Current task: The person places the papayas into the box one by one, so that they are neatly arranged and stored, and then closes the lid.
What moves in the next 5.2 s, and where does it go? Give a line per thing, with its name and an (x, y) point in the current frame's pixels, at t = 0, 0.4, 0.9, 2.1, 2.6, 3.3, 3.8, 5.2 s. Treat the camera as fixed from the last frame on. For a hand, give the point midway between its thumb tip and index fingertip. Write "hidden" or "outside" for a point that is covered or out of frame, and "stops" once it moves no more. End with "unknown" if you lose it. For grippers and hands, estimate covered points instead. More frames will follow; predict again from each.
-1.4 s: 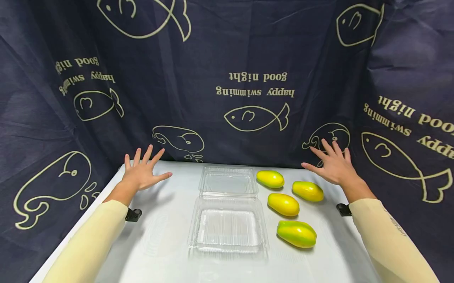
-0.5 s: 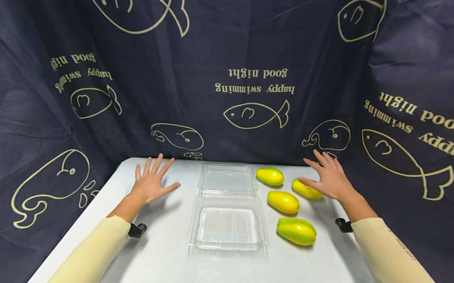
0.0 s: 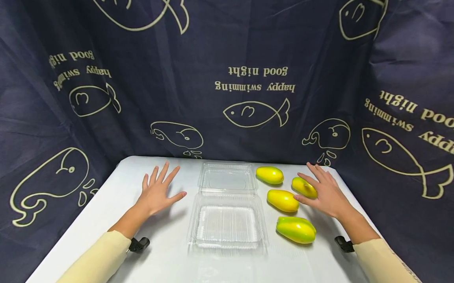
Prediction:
green-yellow papaya: (297, 230) (297, 230) (297, 230) (297, 230) (296, 229) (296, 229) (295, 228) (285, 217)
left hand: (182, 181) (186, 190) (189, 200) (190, 218) (190, 220) stops
right hand: (299, 187) (295, 198) (293, 211) (295, 225) (297, 226) (299, 228) (299, 227) (290, 218)

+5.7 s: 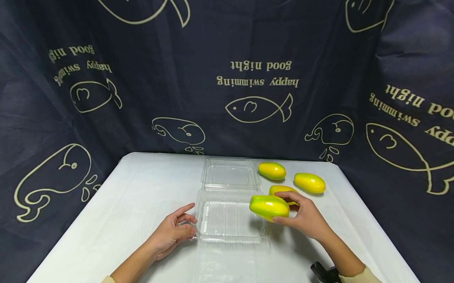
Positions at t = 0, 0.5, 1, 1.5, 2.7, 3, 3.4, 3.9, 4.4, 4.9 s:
green-yellow papaya: (270, 208) (254, 203) (244, 201) (235, 199) (219, 202) (217, 203) stops
right hand: (275, 207) (259, 203) (249, 201) (240, 200) (226, 204) (223, 206) stops

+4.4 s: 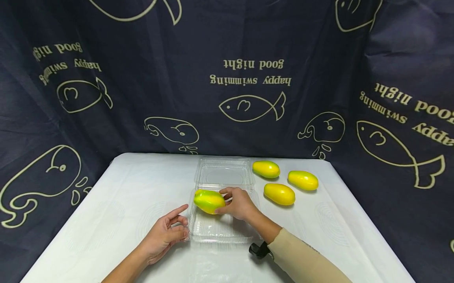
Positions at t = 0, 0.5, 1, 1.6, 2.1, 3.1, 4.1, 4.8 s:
right hand: (217, 204) (217, 204) (217, 205) (217, 205) (218, 205) (219, 206) (224, 204) (239, 199)

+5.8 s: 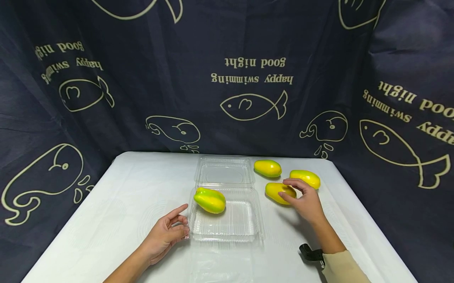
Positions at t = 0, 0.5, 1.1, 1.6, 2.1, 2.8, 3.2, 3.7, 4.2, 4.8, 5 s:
yellow papaya: (280, 193) (280, 193) (281, 194) (282, 193) (281, 192) (280, 193) (279, 194) (278, 194) (278, 193) (272, 193) (269, 193)
right hand: (284, 189) (285, 191) (286, 192) (287, 192) (287, 192) (286, 193) (285, 195) (284, 196) (284, 195) (278, 196) (276, 196)

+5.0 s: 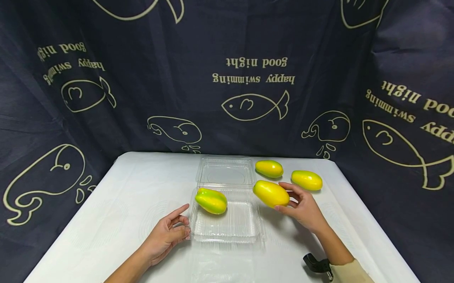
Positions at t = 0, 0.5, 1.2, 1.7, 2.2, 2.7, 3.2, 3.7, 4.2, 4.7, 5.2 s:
yellow papaya: (271, 194) (265, 196) (257, 196) (253, 195) (250, 194) (247, 194) (245, 194) (242, 194) (240, 195) stops
right hand: (278, 197) (271, 198) (264, 198) (260, 198) (256, 198) (253, 197) (250, 197) (247, 198) (244, 197) stops

